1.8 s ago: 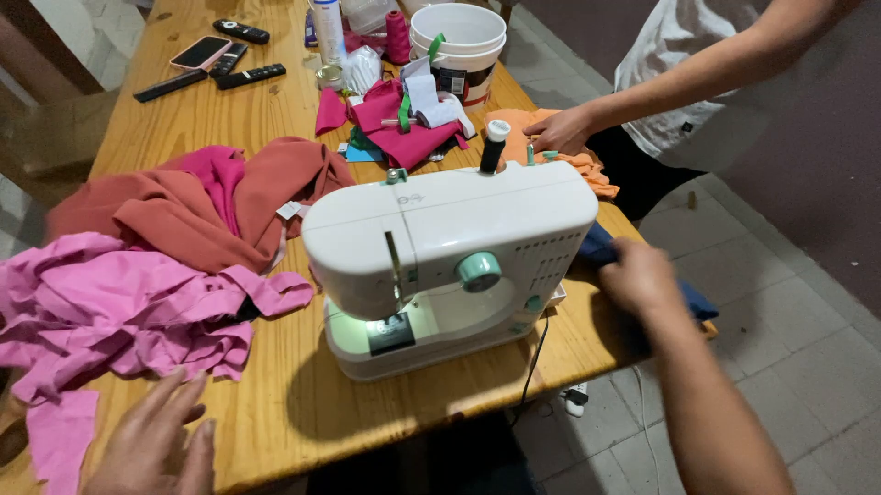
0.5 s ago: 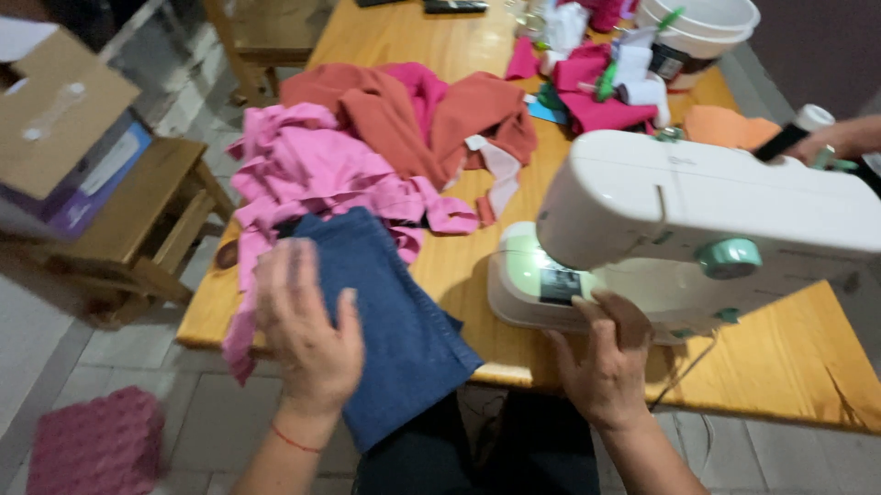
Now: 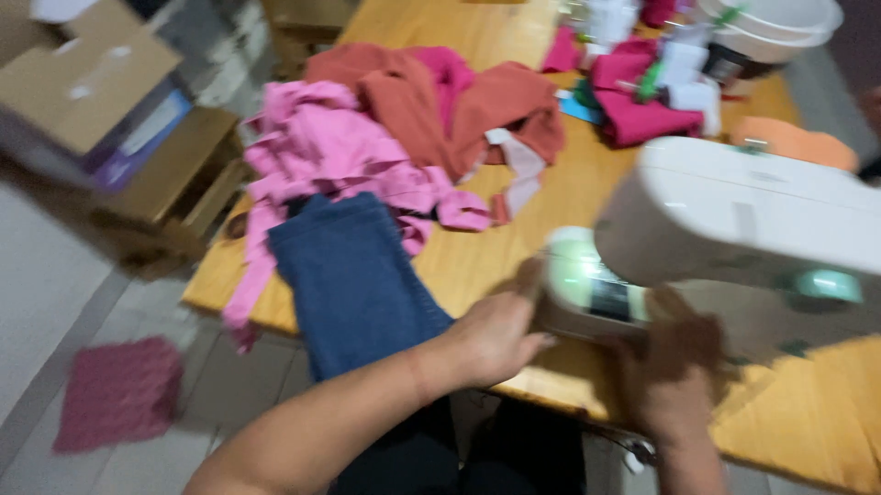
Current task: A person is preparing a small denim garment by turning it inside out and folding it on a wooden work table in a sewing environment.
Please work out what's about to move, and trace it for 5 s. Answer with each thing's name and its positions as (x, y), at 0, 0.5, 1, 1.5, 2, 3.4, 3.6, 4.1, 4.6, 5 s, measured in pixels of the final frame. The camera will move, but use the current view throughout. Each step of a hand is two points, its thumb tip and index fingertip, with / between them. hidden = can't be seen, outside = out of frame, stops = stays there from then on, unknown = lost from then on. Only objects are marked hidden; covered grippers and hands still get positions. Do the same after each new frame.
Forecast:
small blue denim garment: (351, 286) (346, 337) (297, 364) (290, 341) (200, 357) (325, 333) (337, 326) (403, 302) (400, 296) (390, 328)
white sewing machine: (730, 254) (641, 274) stops
left hand: (555, 341)/(551, 254) (392, 286)/(424, 291) (340, 242)/(350, 246) (303, 242)/(296, 213) (248, 229)/(226, 210) (308, 315)/(323, 309) (352, 348)/(366, 318) (412, 359)/(423, 312) (435, 386)/(454, 335) (452, 398)/(467, 382)
right hand: (605, 340)/(649, 309) (538, 369)/(549, 345) (446, 363)/(463, 357) (429, 338)/(438, 318) (481, 322)/(486, 312) (541, 343)/(527, 331) (541, 343)/(527, 328) (520, 352)/(530, 319) (502, 362)/(501, 323) (466, 425)/(461, 358)

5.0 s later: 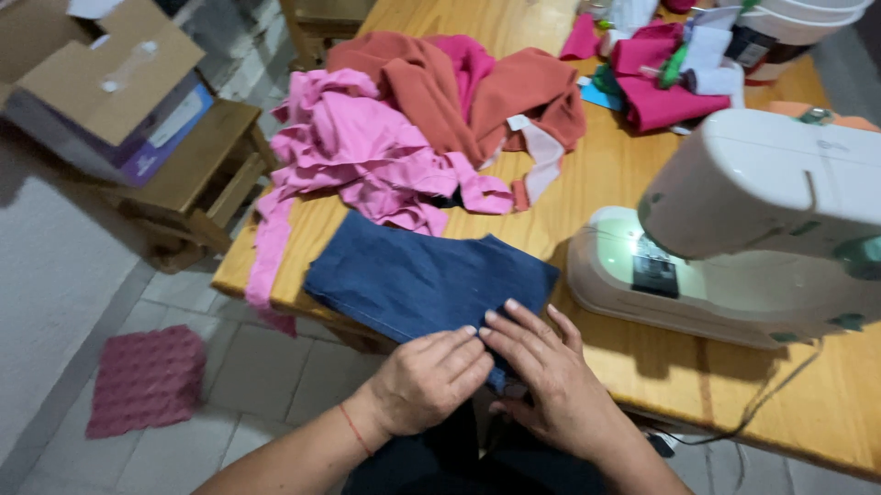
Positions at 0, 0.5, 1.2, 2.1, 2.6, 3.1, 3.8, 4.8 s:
small blue denim garment: (429, 289) (446, 285) (423, 286) (386, 291) (390, 294) (429, 303) (449, 290) (452, 299)
left hand: (476, 375)/(490, 360) (300, 303)/(328, 266) (344, 303)/(324, 286) (329, 331)/(363, 297) (362, 339)/(357, 306) (358, 350)/(384, 339) (372, 254)/(377, 252) (392, 308)/(356, 261)
right hand: (489, 403)/(484, 337) (573, 289)/(555, 284) (473, 279)/(467, 247) (413, 286)/(399, 295) (426, 295)/(412, 303) (395, 407)/(383, 380) (518, 419)/(497, 377) (540, 331)/(546, 317)

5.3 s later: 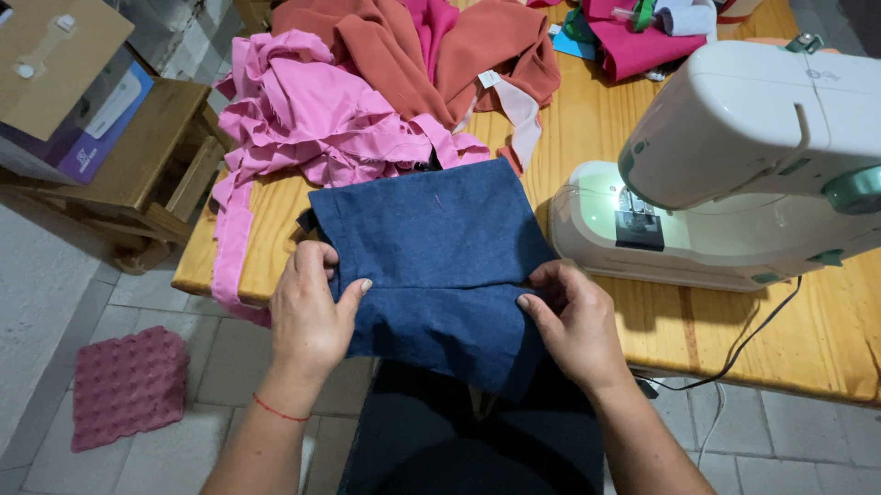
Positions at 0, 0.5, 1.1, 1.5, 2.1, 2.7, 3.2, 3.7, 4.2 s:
small blue denim garment: (429, 275) (425, 270) (428, 276) (417, 271) (414, 270) (414, 272) (415, 292) (404, 291) (381, 311)
left hand: (366, 286)/(333, 260) (358, 284)/(324, 261) (351, 281)/(326, 276) (323, 271)/(311, 257) (329, 269)/(318, 254) (338, 269)/(325, 267) (343, 299)/(362, 287) (418, 261)/(436, 242) (447, 260)/(463, 227)
right hand: (521, 298)/(531, 278) (514, 295)/(548, 240) (511, 291)/(536, 238) (498, 282)/(529, 231) (501, 288)/(524, 227) (506, 284)/(520, 227) (501, 273)/(509, 215) (472, 239)/(481, 239) (480, 270)/(463, 199)

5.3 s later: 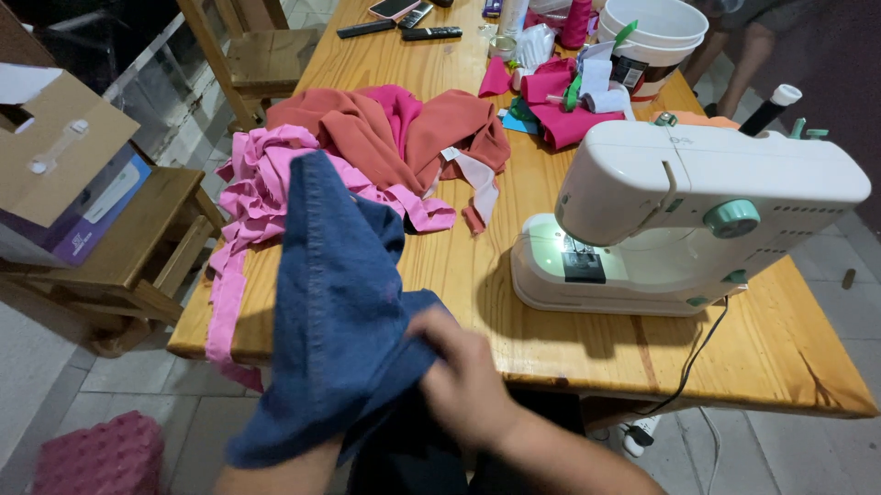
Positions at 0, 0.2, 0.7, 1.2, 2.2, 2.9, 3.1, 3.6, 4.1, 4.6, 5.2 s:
small blue denim garment: (337, 319) (435, 326) (431, 288) (417, 292) (403, 295) (414, 299) (409, 299) (425, 324) (425, 327) (436, 332) (404, 297)
left hand: (409, 372)/(412, 353) (453, 416)/(466, 395) (362, 276)/(358, 270) (353, 269)/(350, 274) (395, 326)/(392, 305) (358, 283)/(364, 286) (345, 277)/(359, 265) (383, 313)/(402, 296) (389, 301)/(391, 306) (357, 310)/(344, 302) (368, 277)/(371, 264)
right hand: (413, 356)/(403, 342) (473, 252)/(475, 249) (488, 221)/(475, 213) (406, 335)/(415, 324) (420, 305)/(424, 309) (410, 350)/(395, 332) (430, 322)/(429, 320) (456, 294)/(457, 262) (462, 285)/(448, 281) (491, 311)/(490, 306) (440, 294)/(436, 251)

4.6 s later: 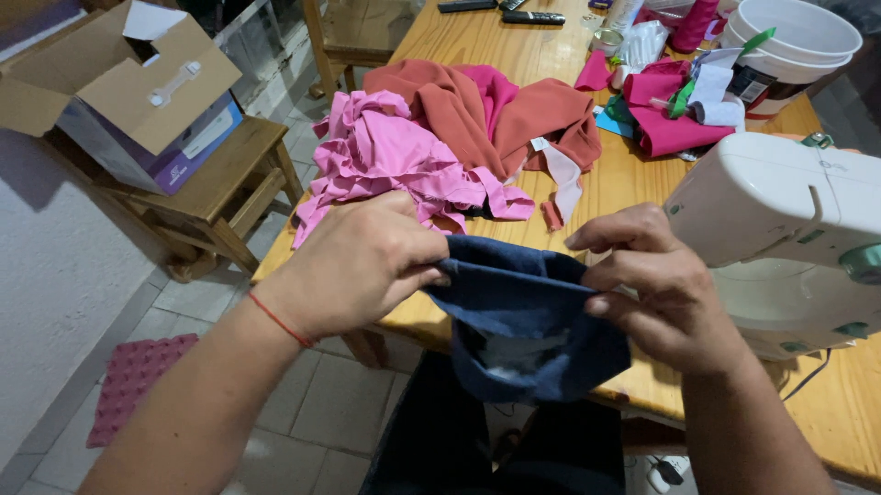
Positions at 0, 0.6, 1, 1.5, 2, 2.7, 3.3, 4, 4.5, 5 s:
small blue denim garment: (523, 313) (502, 272) (468, 280) (488, 282) (473, 304) (452, 333) (450, 343) (421, 337) (456, 283) (496, 294)
left hand: (445, 277)/(433, 267) (475, 245)/(477, 233) (370, 315)/(378, 271) (493, 325)/(492, 332) (491, 317)/(490, 322) (480, 338)/(479, 341) (474, 353)/(472, 356) (502, 349)/(498, 354) (502, 355)/(496, 361) (478, 290)/(475, 289)
right hand: (588, 303)/(584, 298) (536, 276)/(543, 232) (524, 338)/(518, 335) (459, 411)/(458, 405) (609, 309)/(654, 269) (575, 318)/(561, 312) (544, 366)/(558, 373) (592, 305)/(578, 282) (512, 340)/(497, 343) (580, 314)/(571, 332)

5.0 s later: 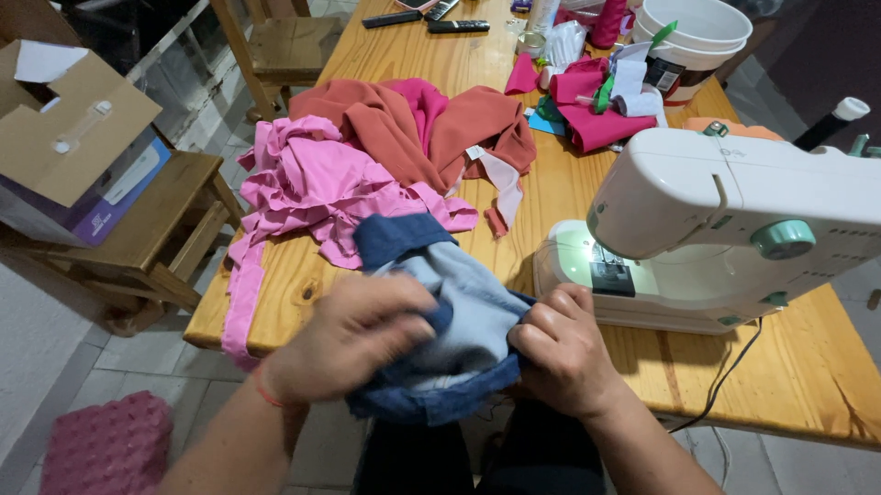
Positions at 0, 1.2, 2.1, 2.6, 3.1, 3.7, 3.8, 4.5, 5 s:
small blue denim garment: (440, 319) (405, 308) (469, 306) (455, 342) (439, 349) (446, 298) (423, 305) (438, 279) (439, 320)
left hand: (418, 320)/(417, 319) (418, 366)/(398, 390) (426, 327)/(422, 339) (451, 326)/(427, 324) (448, 301)/(455, 247) (392, 380)/(415, 370) (402, 353)/(406, 356) (359, 323)/(366, 310) (363, 383)/(377, 336)
right hand: (527, 327)/(522, 345) (489, 346)/(484, 356) (539, 317)/(519, 323) (520, 318)/(540, 311) (493, 304)/(497, 310) (529, 233)/(540, 238) (508, 261)/(524, 228) (543, 320)/(541, 310) (551, 377)/(540, 360)

